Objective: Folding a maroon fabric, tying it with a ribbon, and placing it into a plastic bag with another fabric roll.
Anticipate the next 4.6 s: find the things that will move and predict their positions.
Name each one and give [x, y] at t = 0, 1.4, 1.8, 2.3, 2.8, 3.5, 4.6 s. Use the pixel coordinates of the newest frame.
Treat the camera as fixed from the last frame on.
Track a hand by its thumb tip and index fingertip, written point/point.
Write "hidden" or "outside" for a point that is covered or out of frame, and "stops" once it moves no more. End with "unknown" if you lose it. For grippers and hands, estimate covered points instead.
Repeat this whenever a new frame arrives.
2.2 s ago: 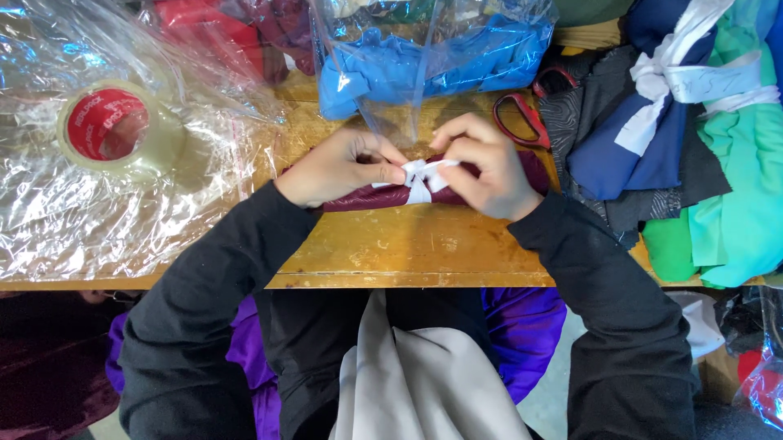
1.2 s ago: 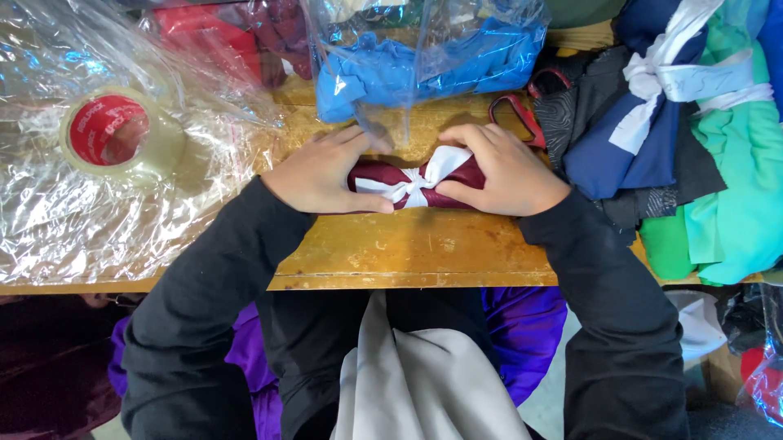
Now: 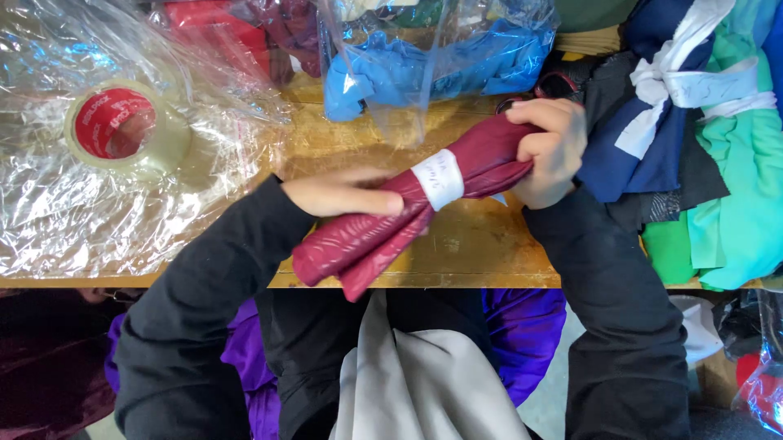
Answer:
maroon fabric roll tied with white ribbon: [431, 186] [456, 151] [456, 148] [421, 168] [425, 174] [423, 172] [596, 82]
light blue fabric roll: [437, 68] [437, 68] [437, 68] [437, 68] [437, 68] [437, 68] [460, 69]
left hand: [405, 205]/[424, 195] [442, 229]/[427, 173] [438, 226]/[421, 135] [426, 208]/[417, 137] [441, 209]/[426, 123] [424, 209]/[419, 131] [369, 92]/[390, 66]
right hand: [486, 151]/[527, 153] [446, 187]/[475, 151] [434, 169]/[424, 162] [425, 168]/[421, 143] [415, 178]/[426, 127] [416, 207]/[427, 124] [529, 113]/[540, 96]

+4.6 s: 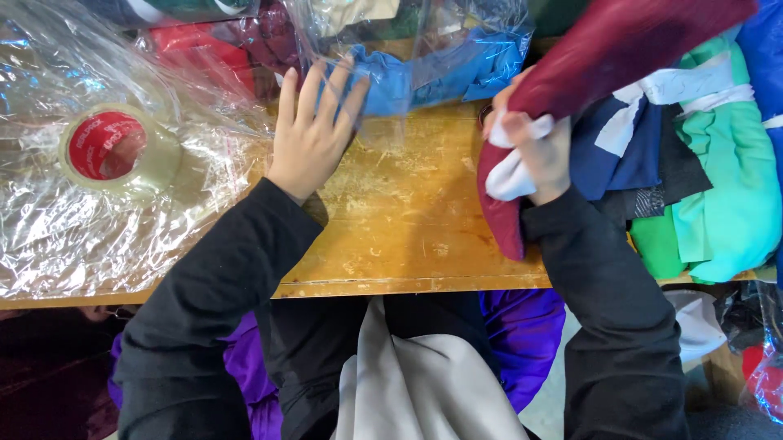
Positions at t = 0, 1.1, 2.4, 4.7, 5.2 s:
maroon fabric roll tied with white ribbon: [563, 83] [547, 117] [544, 134] hidden hidden
clear plastic bag: [414, 59] [381, 119] [360, 108] [389, 129] [373, 137]
light blue fabric roll: [428, 78] [394, 166] [381, 156] [385, 216] [385, 216]
left hand: [348, 104]/[366, 78] [349, 185]/[333, 134] [297, 100]/[231, 82] [303, 113]/[262, 54] [294, 108]/[268, 70]
right hand: [502, 116]/[511, 99] [525, 94]/[509, 99] [507, 127]/[528, 129] unknown

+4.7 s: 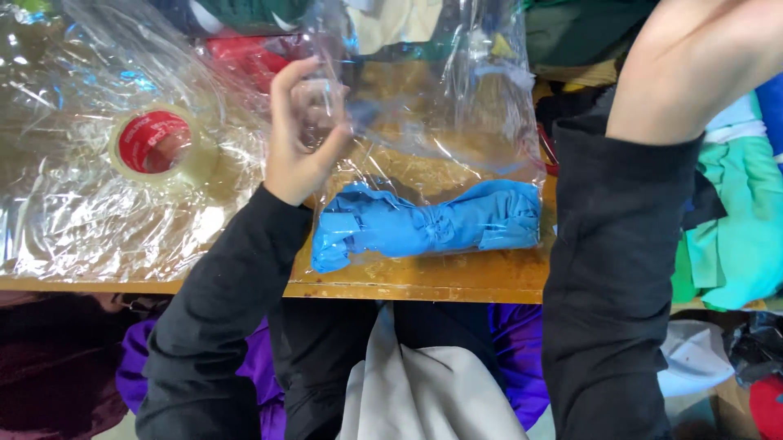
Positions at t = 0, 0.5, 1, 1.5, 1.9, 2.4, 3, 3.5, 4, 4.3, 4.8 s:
maroon fabric roll tied with white ribbon: hidden hidden [503, 49] [459, 91] [451, 84] [421, 139] [417, 172] [424, 160] [425, 160] [434, 133] [439, 111]
clear plastic bag: [431, 141] [418, 147] [423, 154] [419, 155] [427, 149] [420, 144] [417, 137] [424, 128] [432, 112] [438, 91] [443, 70]
light blue fabric roll: [428, 225] [428, 225] [428, 225] [428, 225] [428, 225] [428, 225] [428, 225] [428, 225] [428, 225] [427, 196] [429, 153]
left hand: [345, 121]/[316, 66] [340, 116]/[320, 81] [353, 125]/[341, 88] [320, 107]/[319, 82] [309, 102]/[301, 80] [316, 86]/[336, 75] [362, 23]/[391, 26] [357, 111]/[335, 82] [342, 129]/[316, 149] [319, 84]/[300, 118] [322, 73]/[326, 71]

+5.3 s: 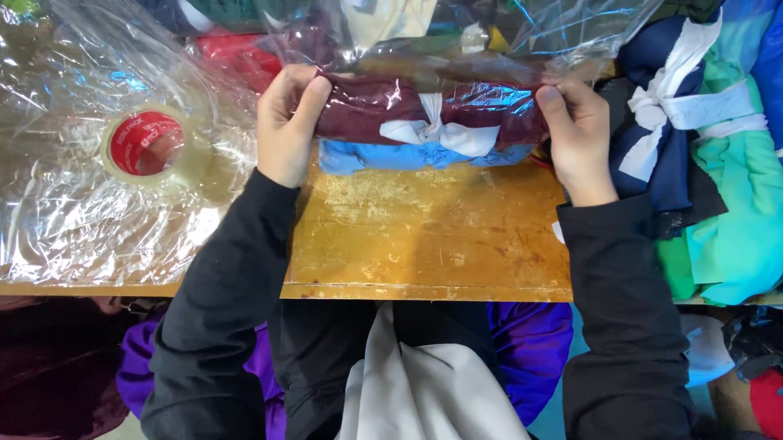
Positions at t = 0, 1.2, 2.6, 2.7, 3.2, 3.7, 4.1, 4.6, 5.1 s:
maroon fabric roll tied with white ribbon: [431, 112] [433, 123] [432, 129] [432, 130] [432, 134] [428, 135] [428, 135] [432, 132] [430, 145]
clear plastic bag: [434, 67] [439, 77] [438, 86] [436, 88] [435, 88] [438, 92] [433, 91] [434, 91] [429, 99]
light blue fabric roll: [423, 155] [426, 156] [424, 160] [424, 162] [426, 165] [422, 164] [421, 165] [422, 165] [424, 188]
left hand: [323, 80]/[324, 86] [316, 79]/[333, 60] [327, 81]/[302, 128] [328, 81]/[299, 125] [334, 91]/[323, 123] [334, 97]/[335, 84] [336, 95]/[345, 97] [322, 93]/[338, 93] [330, 96]/[323, 113]
right hand: [545, 90]/[539, 95] [561, 88]/[527, 99] [537, 94]/[534, 103] [534, 92]/[530, 104] [536, 91]/[525, 108] [538, 99]/[525, 107] [531, 98]/[526, 94] [564, 102]/[546, 88] [549, 103]/[536, 112]

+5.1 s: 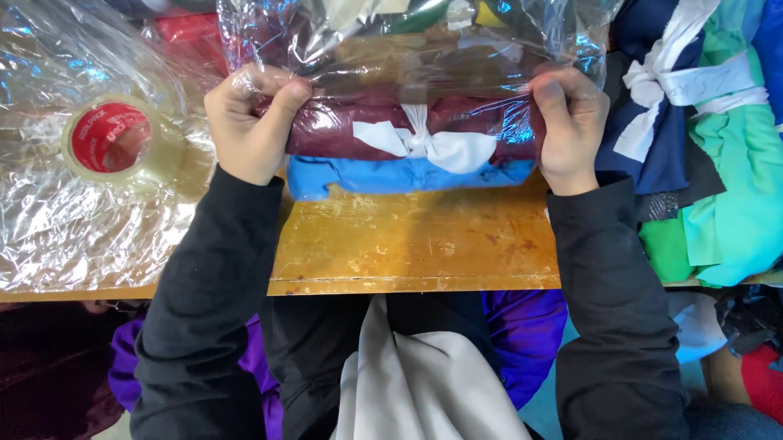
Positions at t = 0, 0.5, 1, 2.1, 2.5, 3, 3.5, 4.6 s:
maroon fabric roll tied with white ribbon: [416, 130] [410, 148] [403, 164] stops
clear plastic bag: [414, 79] [413, 98] [414, 112] [409, 113] stops
light blue fabric roll: [410, 176] [410, 196] [409, 212] stops
left hand: [305, 79]/[299, 97] [308, 91]/[310, 112] [305, 98]/[317, 124] [274, 54]/[289, 43] [235, 37]/[260, 33] [243, 48]/[267, 46] [243, 49]/[266, 47] [221, 43]/[244, 38]
right hand: [542, 80]/[529, 91] [533, 84]/[503, 90] [525, 90]/[513, 96] [528, 61]/[514, 62] [551, 44]/[545, 42] [595, 27]/[569, 13] outside outside

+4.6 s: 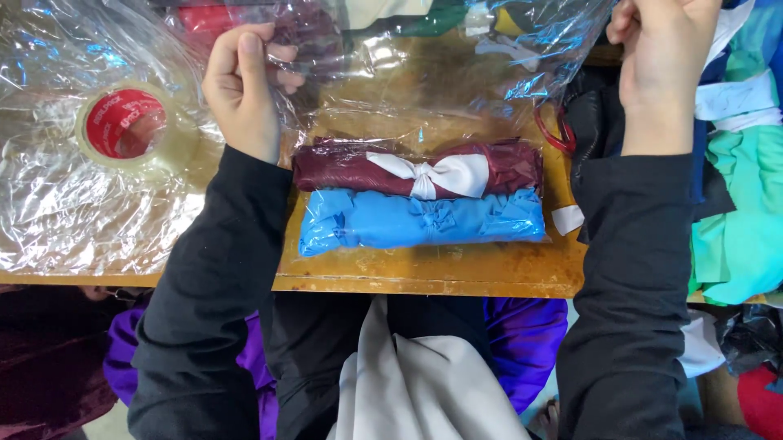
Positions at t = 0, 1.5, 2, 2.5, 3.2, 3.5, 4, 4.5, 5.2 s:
maroon fabric roll tied with white ribbon: [418, 169] [418, 169] [418, 169] [418, 169] [418, 169] [418, 169] [418, 169] [418, 175] [415, 194]
clear plastic bag: [422, 112] [421, 114] [421, 115] [420, 117] [420, 118] [422, 120] [417, 125] [417, 133] [412, 141]
light blue fabric roll: [422, 220] [422, 220] [422, 220] [422, 220] [422, 220] [422, 220] [422, 220] [420, 225] [416, 244]
left hand: [247, 38]/[270, 34] [246, 42]/[264, 38] [249, 42]/[267, 40] [249, 41]/[265, 35] [267, 50]/[283, 64] [314, 93]/[286, 69] [282, 118]/[285, 97] [310, 156]/[308, 152] [302, 131]/[286, 125]
right hand: outside [591, 49]/[586, 54] [538, 97]/[536, 99] [542, 106]/[545, 98] [527, 132]/[519, 112] [519, 135]/[511, 132] [523, 129]/[536, 141] [518, 142]/[510, 135] [526, 120]/[534, 113]

